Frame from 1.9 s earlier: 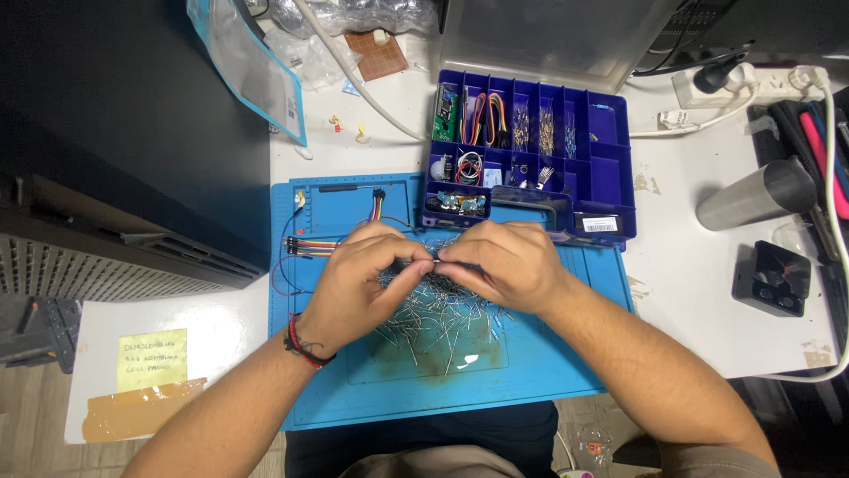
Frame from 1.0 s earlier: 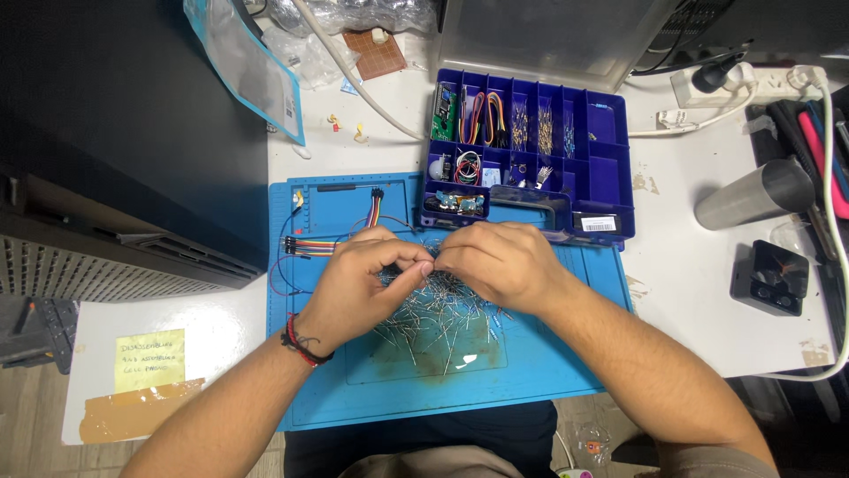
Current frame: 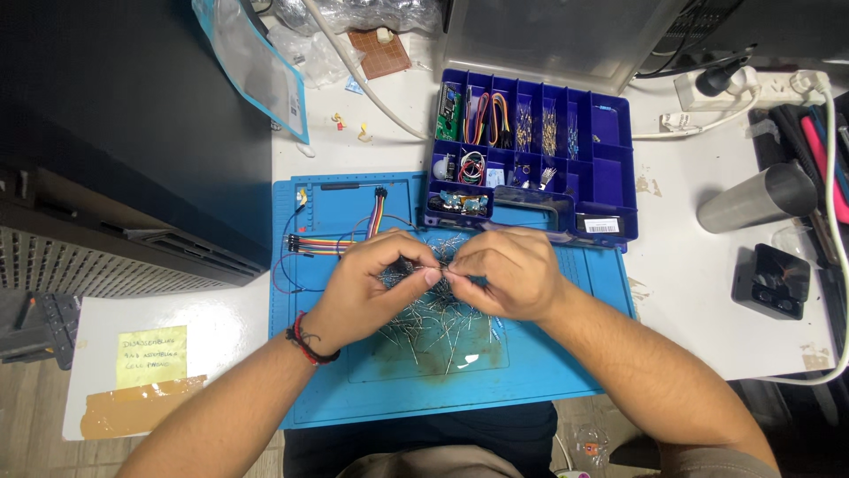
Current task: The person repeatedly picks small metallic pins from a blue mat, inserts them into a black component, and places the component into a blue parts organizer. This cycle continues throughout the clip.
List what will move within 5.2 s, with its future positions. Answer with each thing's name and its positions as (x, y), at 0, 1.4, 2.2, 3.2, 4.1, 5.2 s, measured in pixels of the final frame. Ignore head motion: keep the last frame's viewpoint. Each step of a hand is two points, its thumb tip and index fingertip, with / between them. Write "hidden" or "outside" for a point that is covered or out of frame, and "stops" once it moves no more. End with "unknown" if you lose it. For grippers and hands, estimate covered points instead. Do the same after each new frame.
left hand: (436, 274)/(438, 269) (434, 274)/(435, 274) (421, 261)/(428, 259) (424, 257)/(425, 234) (419, 279)/(424, 261) (422, 259)/(424, 257)
right hand: (445, 270)/(455, 272) (446, 264)/(446, 264) (447, 253)/(441, 251) (485, 205)/(490, 211) (526, 165)/(519, 142) (439, 267)/(439, 252)

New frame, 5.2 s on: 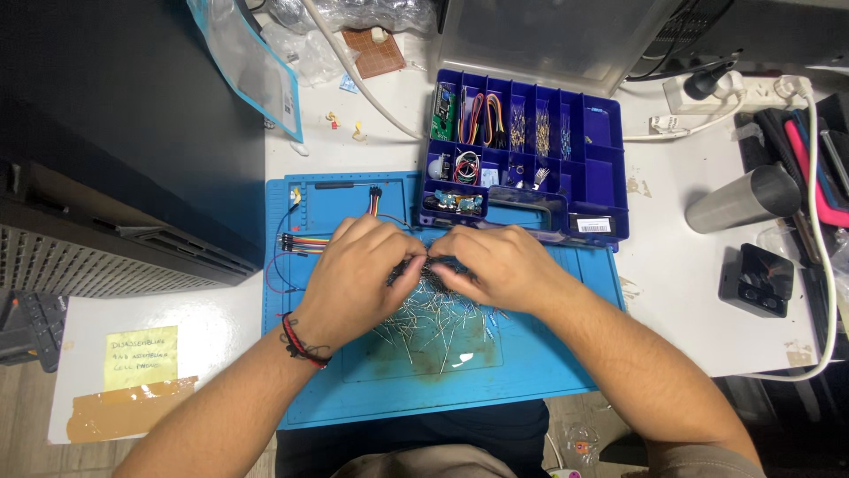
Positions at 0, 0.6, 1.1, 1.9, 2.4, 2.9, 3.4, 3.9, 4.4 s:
right hand: (434, 266)/(434, 251) (437, 258)/(433, 251) (441, 254)/(438, 251) (438, 257)/(440, 255) (434, 256)/(437, 254) (435, 256)/(437, 258) (442, 250)/(442, 251) (440, 252)/(442, 253) (449, 239)/(454, 244)

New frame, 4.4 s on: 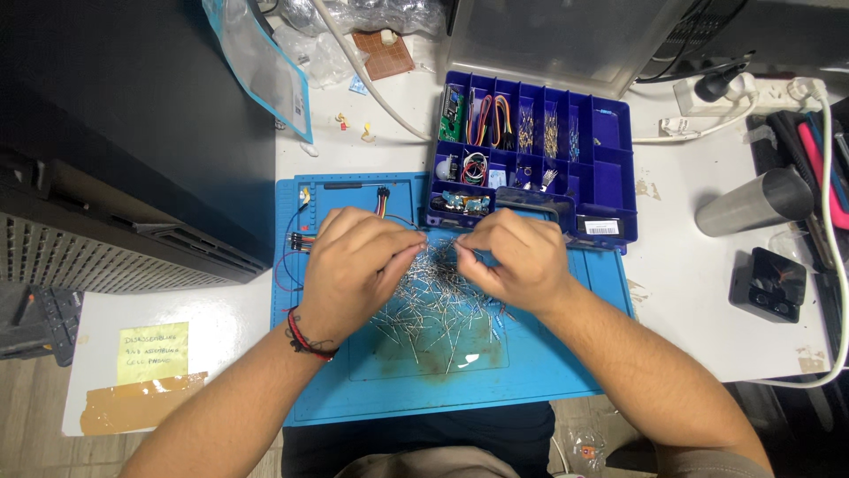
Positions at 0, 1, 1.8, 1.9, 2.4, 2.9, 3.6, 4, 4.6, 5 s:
small resistor with wire leads: (442, 240) (438, 261) (443, 263) (441, 265) (441, 272) (444, 264) (439, 251) stops
left hand: (418, 244)/(424, 240) (430, 258)/(435, 255) (436, 265)/(441, 260) (435, 267)/(440, 262) (434, 274)/(440, 272) (434, 269)/(441, 264) (426, 254)/(437, 250) stops
right hand: (456, 239)/(461, 244) (445, 257)/(438, 259) (445, 253)/(446, 257) (443, 256)/(444, 259) (445, 264)/(442, 269) (446, 254)/(445, 257) (447, 249)/(447, 247) (440, 252)/(442, 251) stops

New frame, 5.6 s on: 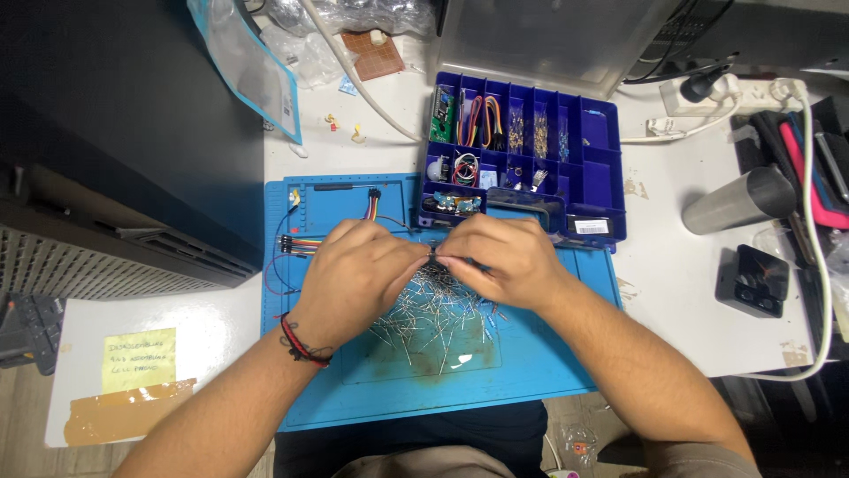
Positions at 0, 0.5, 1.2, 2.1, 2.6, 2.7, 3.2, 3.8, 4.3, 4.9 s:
small resistor with wire leads: (434, 254) (561, 123) hidden hidden hidden hidden hidden hidden hidden hidden
left hand: (419, 259)/(430, 250) (417, 261)/(417, 241) (413, 283)/(416, 260) (419, 265)/(417, 264) (419, 262)/(424, 250) (417, 263)/(424, 244) (410, 251)/(417, 235) (418, 257)/(424, 253) (418, 262)/(426, 258) (422, 266)/(426, 264)
right hand: (440, 249)/(437, 253) (570, 126)/(570, 125) (508, 195)/(498, 194) (432, 282)/(436, 252) (441, 257)/(440, 254) (441, 255)/(440, 254) (446, 243)/(442, 245) (440, 257)/(451, 250) (439, 259)/(439, 257) (438, 259)/(439, 262)

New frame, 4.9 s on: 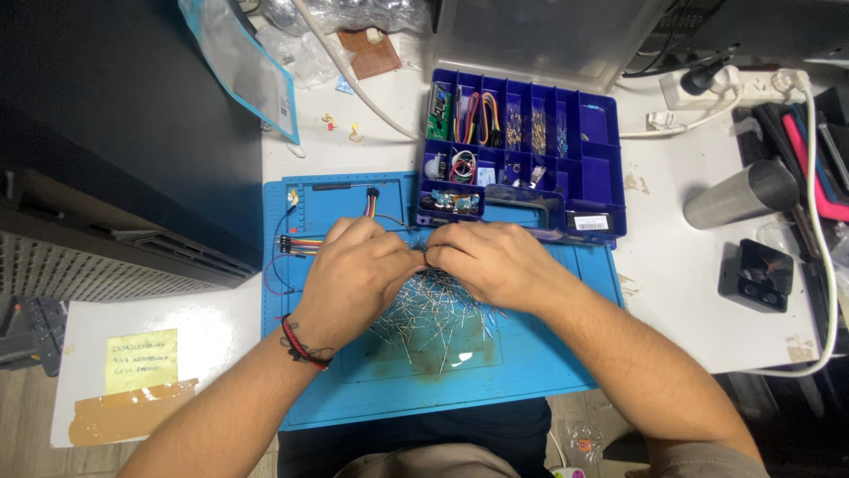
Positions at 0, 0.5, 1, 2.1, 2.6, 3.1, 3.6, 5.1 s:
small resistor with wire leads: (427, 263) (437, 242) (432, 264) (567, 126) hidden hidden hidden hidden
left hand: (420, 264)/(423, 261) (407, 252)/(414, 249) (419, 264)/(429, 257) (408, 249)/(410, 246) (413, 281)/(413, 265) (415, 286)/(424, 271) (407, 270)/(412, 267) (426, 265)/(430, 254)
right hand: (435, 257)/(437, 260) (456, 239)/(458, 236) (441, 253)/(440, 257) (575, 130)/(576, 127) (520, 167)/(515, 152) (445, 252)/(440, 249) (436, 271)/(439, 268) (437, 260)/(433, 258)

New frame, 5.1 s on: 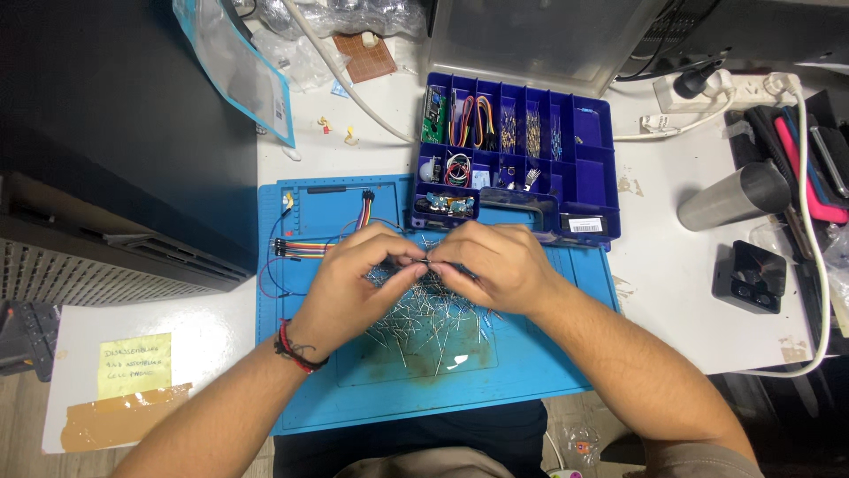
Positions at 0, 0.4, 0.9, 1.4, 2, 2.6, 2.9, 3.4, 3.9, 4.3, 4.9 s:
small resistor with wire leads: (427, 260) (429, 263) (431, 266) (434, 267) (435, 266) (432, 268) (433, 265) (432, 267) (432, 268) (434, 269) (550, 132)
left hand: (420, 267)/(425, 256) (422, 268)/(425, 265) (423, 270)/(426, 266) (423, 271)/(431, 268) (426, 272)/(433, 263) (424, 269)/(429, 268) (422, 268)/(432, 262) (426, 272)/(433, 263) (422, 267)/(430, 265) (420, 267)/(428, 267) (389, 236)/(396, 224)
right hand: (432, 262)/(428, 261) (436, 261)/(431, 256) (437, 262)/(434, 263) (432, 261)/(434, 263) (434, 262)/(440, 264) (433, 267)/(437, 268) (434, 260)/(437, 261) (433, 260)/(437, 265) (429, 268)/(435, 268) (438, 261)/(442, 269) (553, 138)/(554, 137)

